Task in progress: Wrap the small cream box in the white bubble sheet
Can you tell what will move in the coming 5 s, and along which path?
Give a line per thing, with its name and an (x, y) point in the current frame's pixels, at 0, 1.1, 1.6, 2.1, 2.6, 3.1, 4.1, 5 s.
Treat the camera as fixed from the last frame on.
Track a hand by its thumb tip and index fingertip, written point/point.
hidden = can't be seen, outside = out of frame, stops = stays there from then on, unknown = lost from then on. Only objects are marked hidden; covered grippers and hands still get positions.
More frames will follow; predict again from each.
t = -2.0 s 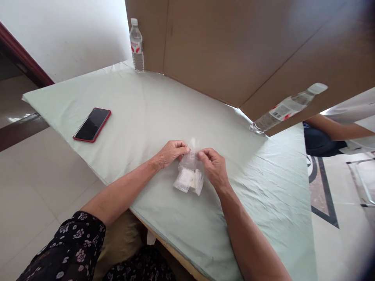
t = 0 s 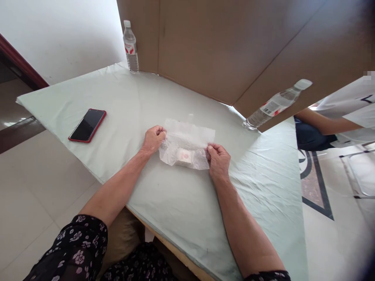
white bubble wrap sheet: (187, 145) (185, 157) stops
small cream box with red print: (185, 156) (185, 156) (185, 156) (185, 156) (229, 164) (231, 167) (231, 167) (185, 160)
left hand: (165, 133)/(165, 132) (178, 191)/(183, 191) (170, 152)/(182, 140) (172, 157)/(185, 140) (171, 157)/(186, 143) (173, 159)/(186, 145) (172, 172)/(183, 150) (170, 160)/(182, 146)
right hand: (209, 146)/(209, 145) (207, 147)/(208, 144) (208, 147)/(210, 143) (197, 155)/(202, 140) (225, 165)/(228, 153) (185, 178)/(190, 155) (196, 184)/(195, 161) (185, 167)/(184, 152)

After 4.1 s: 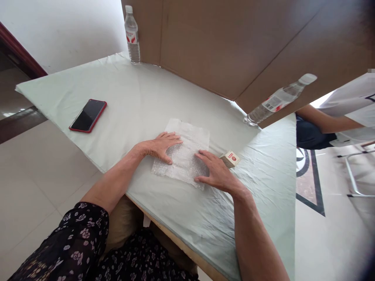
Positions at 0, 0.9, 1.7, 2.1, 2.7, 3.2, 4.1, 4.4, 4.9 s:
white bubble wrap sheet: (183, 152) (182, 151) (182, 151) (181, 146) (185, 139) stops
small cream box with red print: (230, 160) (184, 152) (183, 152) (183, 152) (185, 150) (185, 152) (185, 153) (184, 153) (180, 152)
left hand: (171, 164)/(183, 143) (170, 152)/(182, 139) (170, 150)/(183, 139) (175, 143)/(183, 136) (184, 150)/(180, 150) (183, 150)/(179, 150) (183, 148)/(178, 148) (182, 148)/(178, 148) (177, 147)/(180, 143)
right hand: (195, 176)/(194, 154) (185, 159)/(184, 145) (180, 179)/(181, 165) (188, 168)/(183, 168) (190, 147)/(189, 150) (191, 147)/(189, 151) (190, 146)/(190, 150) (196, 145)/(195, 146) (182, 156)/(181, 153)

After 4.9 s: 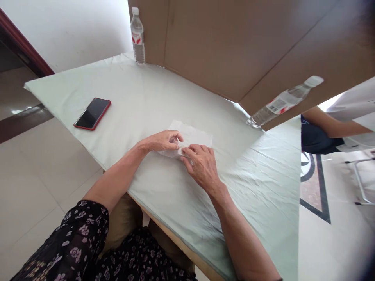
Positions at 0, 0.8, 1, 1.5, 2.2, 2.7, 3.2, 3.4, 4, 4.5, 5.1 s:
white bubble wrap sheet: (189, 140) (188, 141) (189, 140) (193, 143) (197, 145) (196, 148) (195, 147) (193, 145) (187, 142) stops
left hand: (178, 147)/(182, 143) (172, 148)/(165, 148) (171, 147)/(167, 147) (179, 148)/(177, 145) (185, 151)/(185, 153) (186, 157)/(186, 157) (186, 157)/(187, 155) (186, 158)/(188, 156) (190, 150)/(187, 146) (187, 157)/(190, 153) (187, 157)/(190, 154)
right hand: (184, 156)/(183, 153) (182, 155)/(181, 152) (182, 155)/(181, 152) (183, 155)/(183, 148) (202, 153)/(195, 151) (205, 157)/(210, 151) (198, 154)/(208, 139) (193, 151)/(203, 137) (192, 161)/(192, 142) (199, 149)/(199, 138) (186, 134)/(190, 135)

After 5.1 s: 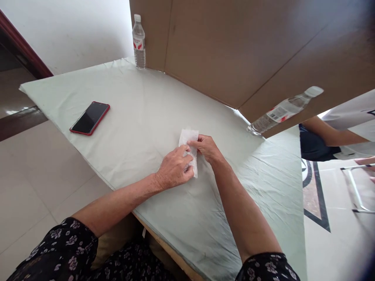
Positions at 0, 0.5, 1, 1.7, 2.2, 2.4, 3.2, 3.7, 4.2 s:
white bubble wrap sheet: (188, 151) (191, 158) (190, 172) (187, 165) (185, 158) (186, 158) (185, 160) (183, 161) (185, 158)
left hand: (187, 165)/(190, 162) (186, 164)/(184, 150) (180, 168)/(183, 164) (187, 162)/(181, 163) (181, 154)/(178, 148) (183, 160)/(183, 152) (183, 163)/(182, 156) (186, 162)/(184, 153) (187, 162)/(180, 140)
right hand: (187, 141)/(190, 142) (194, 154)/(192, 154) (189, 178)/(185, 168) (190, 163)/(188, 161) (187, 164)/(192, 145) (187, 165)/(198, 141) (185, 166)/(182, 156) (187, 164)/(187, 149) (187, 166)/(194, 143)

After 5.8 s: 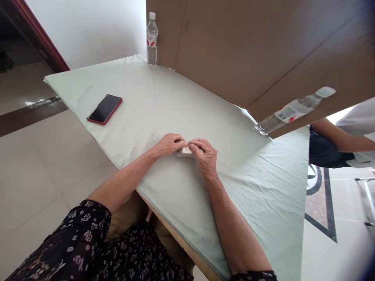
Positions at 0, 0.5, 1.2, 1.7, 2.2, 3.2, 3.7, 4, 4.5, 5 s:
white bubble wrap sheet: (186, 151) (186, 151) (188, 149) (187, 151) (187, 150) (187, 151) (189, 149) (191, 147) (190, 145) (193, 145)
small cream box with red print: (187, 151) (185, 152) (190, 149) (188, 150) (189, 151) (188, 151) (188, 155) (186, 159) (182, 158) (186, 156)
left hand: (188, 143)/(186, 148) (187, 145)/(188, 146) (186, 143)/(188, 142) (179, 141)/(185, 136) (182, 150)/(190, 138) (185, 151)/(190, 142) (190, 152)/(191, 136) (191, 144)/(193, 135) (184, 140)/(184, 140) (188, 143)/(180, 140)
right hand: (191, 144)/(188, 143) (191, 147)/(186, 145) (184, 155)/(188, 141) (186, 160)/(194, 138) (188, 158)/(190, 145) (193, 143)/(189, 144) (198, 131)/(194, 135) (206, 114)/(203, 118) (191, 139)/(198, 140) (204, 143)/(203, 148)

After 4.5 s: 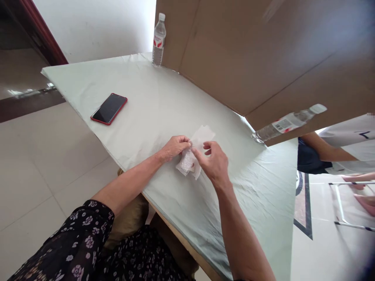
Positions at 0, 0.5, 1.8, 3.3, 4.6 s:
white bubble wrap sheet: (195, 151) (198, 152) (193, 155) (188, 155) (187, 157)
small cream box with red print: (187, 164) (191, 162) (193, 158) stops
left hand: (190, 146)/(190, 146) (194, 149)/(186, 146) (189, 141)/(189, 146) (178, 170)/(186, 146) (179, 166)/(189, 145)
right hand: (198, 146)/(204, 147) (209, 151)/(207, 155) (197, 186)/(192, 182) (189, 182)/(193, 158) (191, 162)/(194, 150)

